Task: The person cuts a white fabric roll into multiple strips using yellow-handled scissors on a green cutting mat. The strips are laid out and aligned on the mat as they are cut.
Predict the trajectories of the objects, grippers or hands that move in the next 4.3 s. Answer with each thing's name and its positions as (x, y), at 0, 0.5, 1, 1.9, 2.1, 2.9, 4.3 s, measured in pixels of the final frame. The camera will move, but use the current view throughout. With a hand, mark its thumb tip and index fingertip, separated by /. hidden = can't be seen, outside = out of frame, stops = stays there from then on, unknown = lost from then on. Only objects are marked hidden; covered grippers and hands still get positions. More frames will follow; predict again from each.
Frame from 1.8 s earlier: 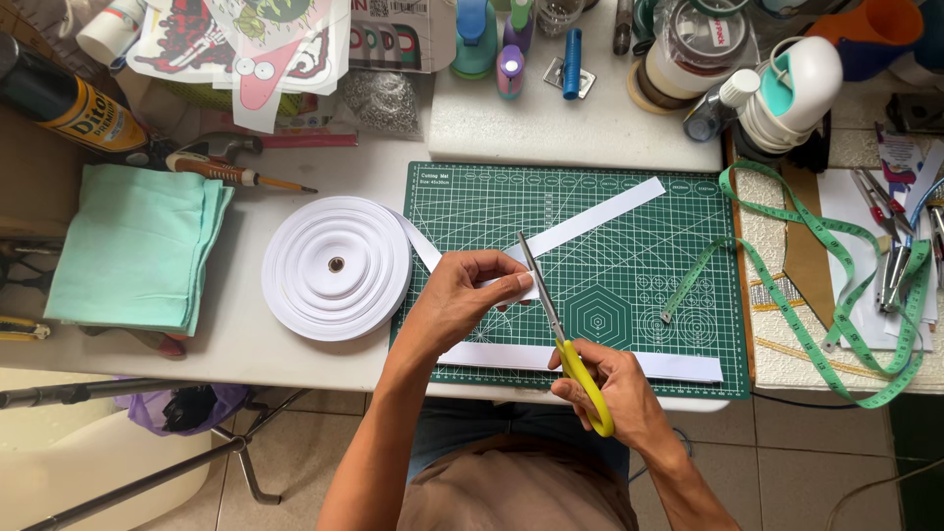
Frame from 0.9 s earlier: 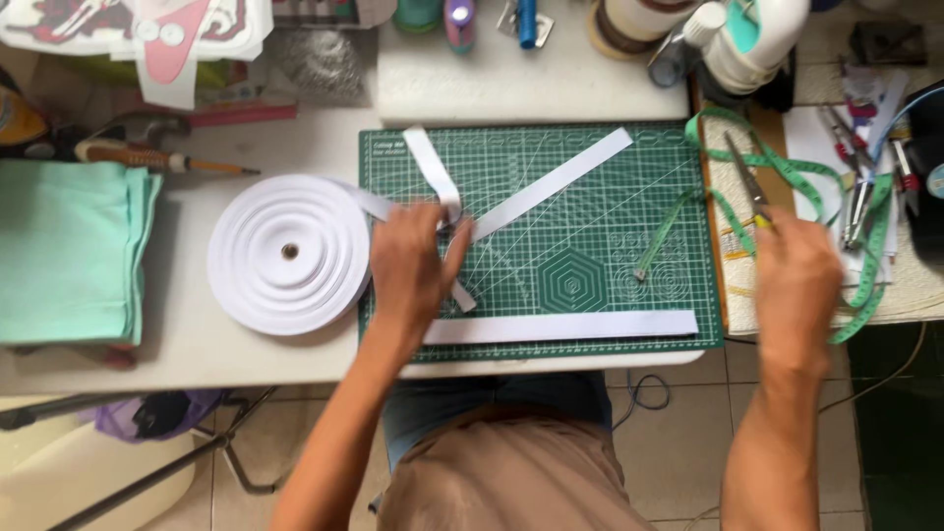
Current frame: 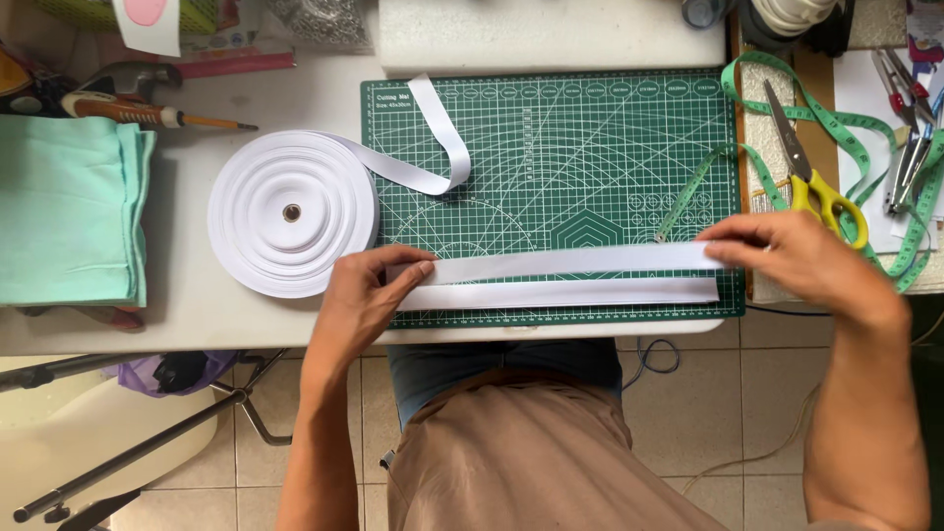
white fabric strip: (561, 263) (563, 290) stops
left hand: (428, 267)/(432, 259) (443, 287)/(439, 270) (473, 186)/(472, 170) (376, 228)/(370, 163) (386, 163)/(379, 165) (367, 94)/(368, 88) (444, 148)/(398, 112)
right hand: (712, 251)/(701, 244) (692, 276)/(702, 255) (484, 166)/(495, 124) (607, 151)/(608, 131) (625, 124)/(633, 93) (616, 157)/(648, 110) (616, 159)/(653, 99)

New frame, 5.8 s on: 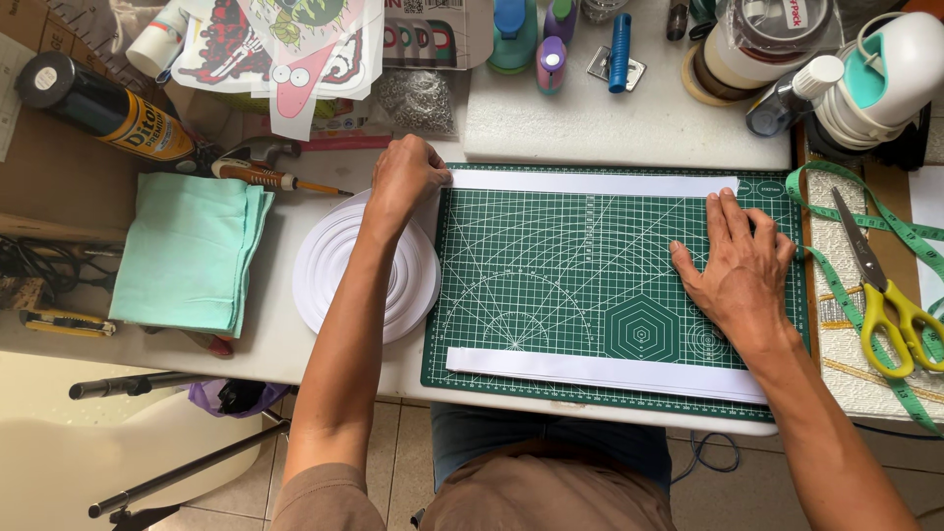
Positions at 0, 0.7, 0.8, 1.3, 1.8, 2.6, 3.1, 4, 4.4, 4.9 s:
yellow-handled scissors: (881, 294) (881, 294) (881, 294) (882, 298) (909, 359) (609, 369) (607, 363) (608, 367) (608, 366) (832, 310)
white fabric strip: hidden hidden hidden hidden hidden (630, 236) (629, 236) (628, 236) (628, 236) (608, 247)
left hand: (450, 176)/(445, 169) (462, 186)/(457, 188) (466, 204)/(458, 205) (591, 299)/(590, 297) (568, 261)/(574, 257) (563, 283)/(566, 274) (567, 284)/(568, 274) (563, 284)/(565, 274) (560, 282)/(562, 272) (516, 229)/(515, 222)
right hand: (675, 250)/(715, 198) (676, 251)/(717, 203) (686, 252)/(725, 202) (888, 337)/(928, 307) (873, 411)/(878, 362) (605, 426)/(581, 369) (590, 403)/(581, 368) (588, 410)/(586, 375) (589, 408)/(588, 378) (821, 334)/(864, 314)

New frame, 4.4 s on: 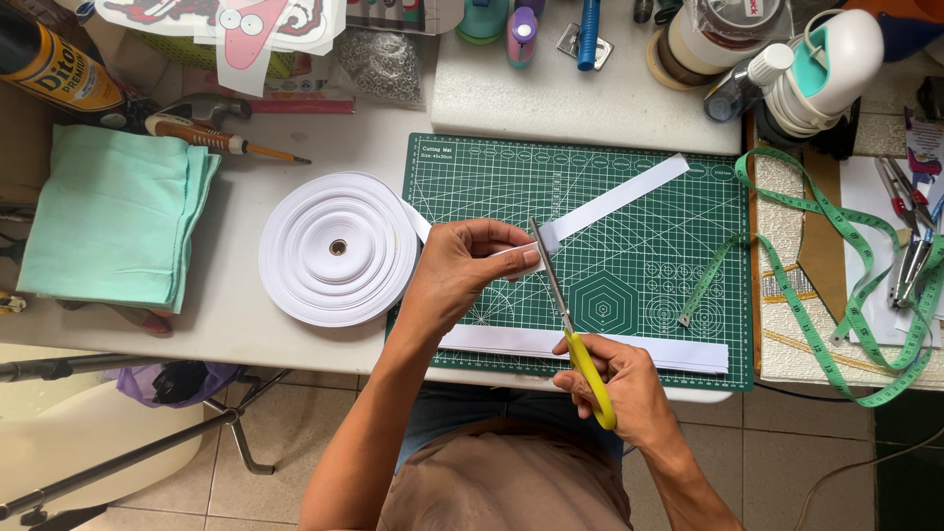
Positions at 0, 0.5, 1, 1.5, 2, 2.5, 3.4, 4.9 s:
yellow-handled scissors: (572, 339) (773, 285) (768, 253) (806, 279) stops
white fabric strip: (596, 209) (576, 220) (576, 220) (573, 234) (582, 286) stops
left hand: (531, 252)/(531, 243) (486, 199)/(485, 192) (517, 190)/(511, 167) (484, 270)/(483, 239) (452, 277)/(452, 275) (479, 224)/(472, 217) (447, 193)/(432, 195) (413, 143)/(403, 142)
right hand: (554, 380)/(552, 352) (764, 307)/(801, 288) (766, 255)/(769, 240) (667, 206)/(669, 192) (709, 301)/(707, 292) (673, 279)/(670, 262) (651, 207)/(646, 206) (654, 206)/(681, 171)

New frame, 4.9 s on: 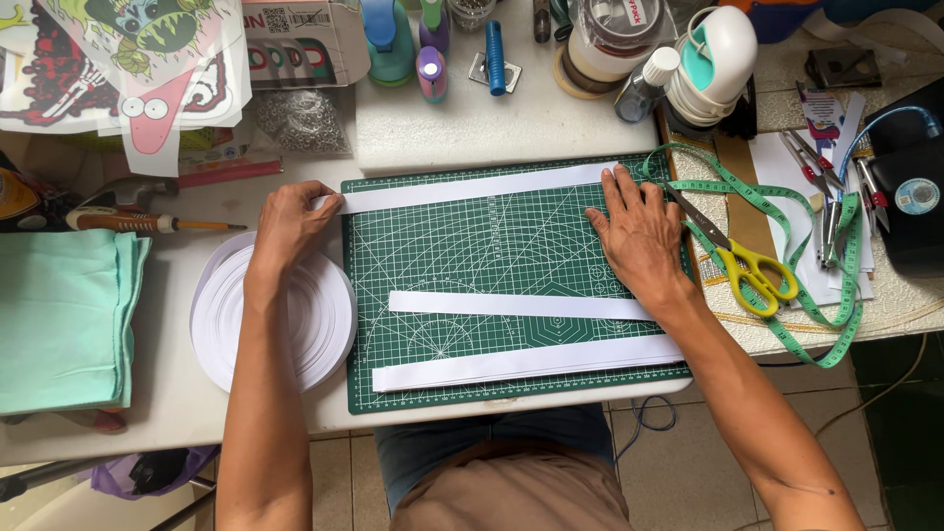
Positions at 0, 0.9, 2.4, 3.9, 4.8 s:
yellow-handled scissors: (736, 258) (736, 258) (736, 258) (736, 258) (632, 388)
left hand: (343, 193)/(335, 192) (343, 190)/(334, 186) (348, 188)/(337, 190) (398, 251)/(401, 252) (427, 266)/(437, 268)
right hand: (587, 212)/(607, 174) (586, 216)/(603, 178) (583, 215)/(603, 177) (643, 241)/(655, 210) (609, 434)/(586, 365)

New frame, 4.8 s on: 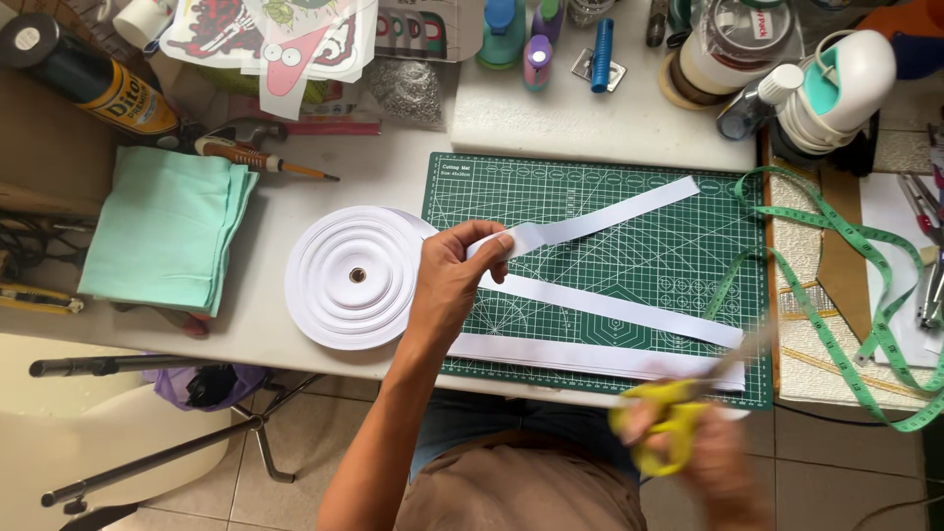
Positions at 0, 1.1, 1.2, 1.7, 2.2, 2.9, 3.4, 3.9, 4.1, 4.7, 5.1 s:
yellow-handled scissors: (690, 398) (550, 339) (550, 339) (554, 341) (557, 344) (825, 301) stops
white fabric strip: hidden (583, 223) (584, 221) (582, 222) (578, 223) (562, 227) (562, 227) (559, 226) (562, 245) (514, 323) (579, 294)
left hand: (508, 237)/(515, 243) (511, 256)/(515, 256) (511, 256)/(515, 256) (510, 260)/(514, 262) (507, 262)/(509, 262) (443, 212)/(448, 218) (399, 217)/(407, 220) (409, 217)/(417, 220) (410, 208)/(419, 211) (565, 165)/(575, 165) (600, 208)/(603, 202)
right hand: (655, 440)/(640, 370) (530, 381)/(528, 346) (530, 378)/(529, 347) (534, 381)/(536, 353) (540, 384)/(542, 359) (840, 335)/(859, 300) (835, 320)/(860, 276) (564, 237)/(559, 211) (565, 257)/(567, 241) (551, 340)/(535, 323) (583, 256)/(584, 231)

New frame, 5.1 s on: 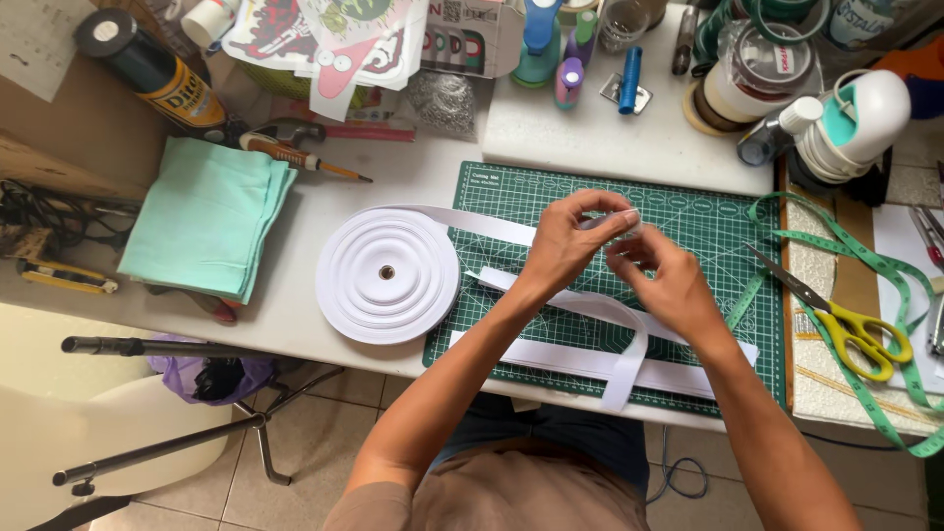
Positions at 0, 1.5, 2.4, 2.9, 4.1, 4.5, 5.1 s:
white fabric roll: (386, 274) (397, 244) stops
left hand: (629, 220)/(630, 215) (526, 206)/(516, 209) (486, 188)/(473, 184) (481, 181)/(467, 174) (471, 178)/(460, 174) (472, 168)/(465, 161) (471, 167)/(464, 165)
right hand: (608, 266)/(609, 242) (749, 223)/(740, 229) (663, 253)/(689, 215) (663, 245)/(688, 211) stops

